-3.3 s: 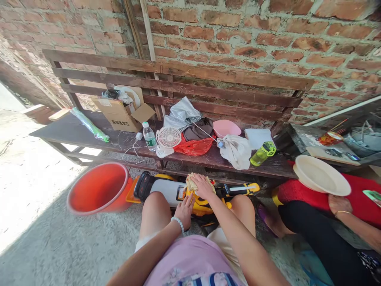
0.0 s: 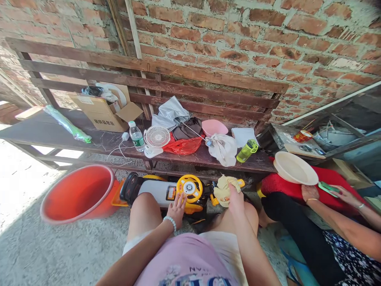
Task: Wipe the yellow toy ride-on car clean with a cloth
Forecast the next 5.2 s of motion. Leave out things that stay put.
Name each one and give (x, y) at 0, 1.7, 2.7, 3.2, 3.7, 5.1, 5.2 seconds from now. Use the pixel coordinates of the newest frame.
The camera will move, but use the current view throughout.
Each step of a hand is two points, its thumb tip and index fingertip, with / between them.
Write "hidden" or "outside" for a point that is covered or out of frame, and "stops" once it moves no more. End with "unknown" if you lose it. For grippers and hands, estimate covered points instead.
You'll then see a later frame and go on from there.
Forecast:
pale yellow cloth: hidden hidden (223, 186) (238, 197) (223, 193) (232, 189) (230, 191)
left hand: (180, 219)/(186, 198) (184, 213)/(187, 196) (180, 210)/(188, 193) (179, 212)/(188, 193) (179, 213)/(188, 193) (176, 210)/(187, 193) (176, 209)/(187, 193)

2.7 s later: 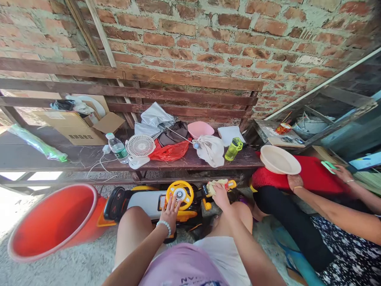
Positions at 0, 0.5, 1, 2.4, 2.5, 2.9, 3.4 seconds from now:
pale yellow cloth: (214, 188) (230, 196) (215, 194) (224, 190) (222, 191) (214, 197) (207, 191)
right hand: (217, 195)/(211, 187) (229, 194)/(232, 189) (217, 204)/(215, 188) (225, 186)/(221, 181) unknown

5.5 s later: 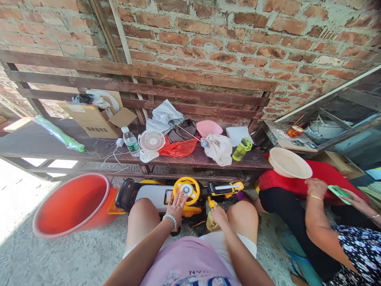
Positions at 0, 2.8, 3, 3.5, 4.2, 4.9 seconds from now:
pale yellow cloth: (212, 222) (189, 211) (191, 210) (193, 209) (184, 213) hidden
right hand: (210, 208)/(211, 210) (191, 215)/(186, 203) (186, 215)/(178, 208) (198, 215)/(195, 204) (189, 214)/(184, 203) (175, 211)/(169, 202)

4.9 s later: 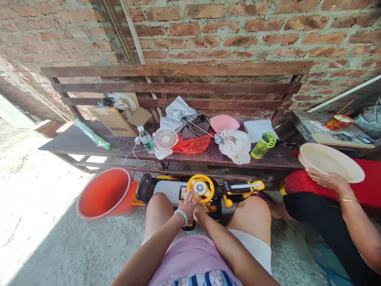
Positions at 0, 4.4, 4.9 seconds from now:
pale yellow cloth: hidden (218, 183) (229, 181)
right hand: (189, 208)/(183, 198) (220, 166)/(220, 169) unknown

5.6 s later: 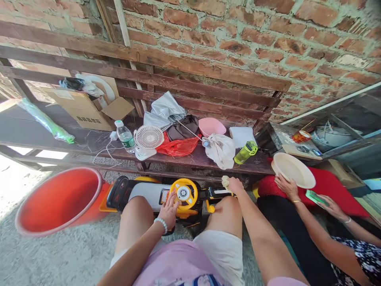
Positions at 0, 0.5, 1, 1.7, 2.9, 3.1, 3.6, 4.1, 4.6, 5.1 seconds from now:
pale yellow cloth: (226, 183) (197, 174) (189, 183) (177, 184) (185, 205) (179, 196) (188, 199) (189, 184) (193, 198) (189, 184)
left hand: (172, 217)/(179, 204) (173, 219)/(180, 204) (173, 217)/(179, 204) (177, 223)/(182, 204) (177, 225)/(182, 203) (178, 224)/(181, 207) (178, 226)/(183, 204) (178, 225)/(183, 203) (176, 223)/(180, 204) (175, 223)/(180, 204)
right hand: (228, 186)/(225, 184) (202, 181)/(196, 174) (191, 189)/(190, 180) (184, 197)/(176, 187) (188, 209)/(183, 195) (183, 206)/(176, 192) (196, 212)/(186, 201) (193, 192)/(189, 182) (192, 210)/(192, 196) (191, 200)/(184, 187)

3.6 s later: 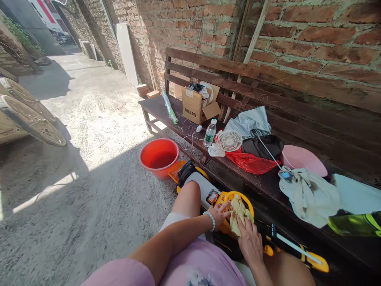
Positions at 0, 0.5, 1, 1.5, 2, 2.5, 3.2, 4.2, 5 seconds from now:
pale yellow cloth: (239, 214) (245, 201) (245, 217) (249, 201) (238, 192) (244, 219) (237, 197) (250, 189) (242, 229)
left hand: (218, 229)/(230, 214) (219, 228)/(230, 213) (217, 226)/(227, 212) (216, 224)/(227, 212) (216, 223)/(227, 212) (216, 223)/(226, 212) (216, 222)/(225, 212) (215, 215)/(227, 210) (216, 216)/(227, 210)
right hand: (244, 233)/(236, 214) (247, 211)/(246, 199) (240, 228)/(244, 215) (246, 218)/(242, 200) (243, 204)/(237, 193) (238, 230)/(241, 215) (233, 207)/(230, 195) (248, 208)/(246, 194) (242, 219)/(241, 220)

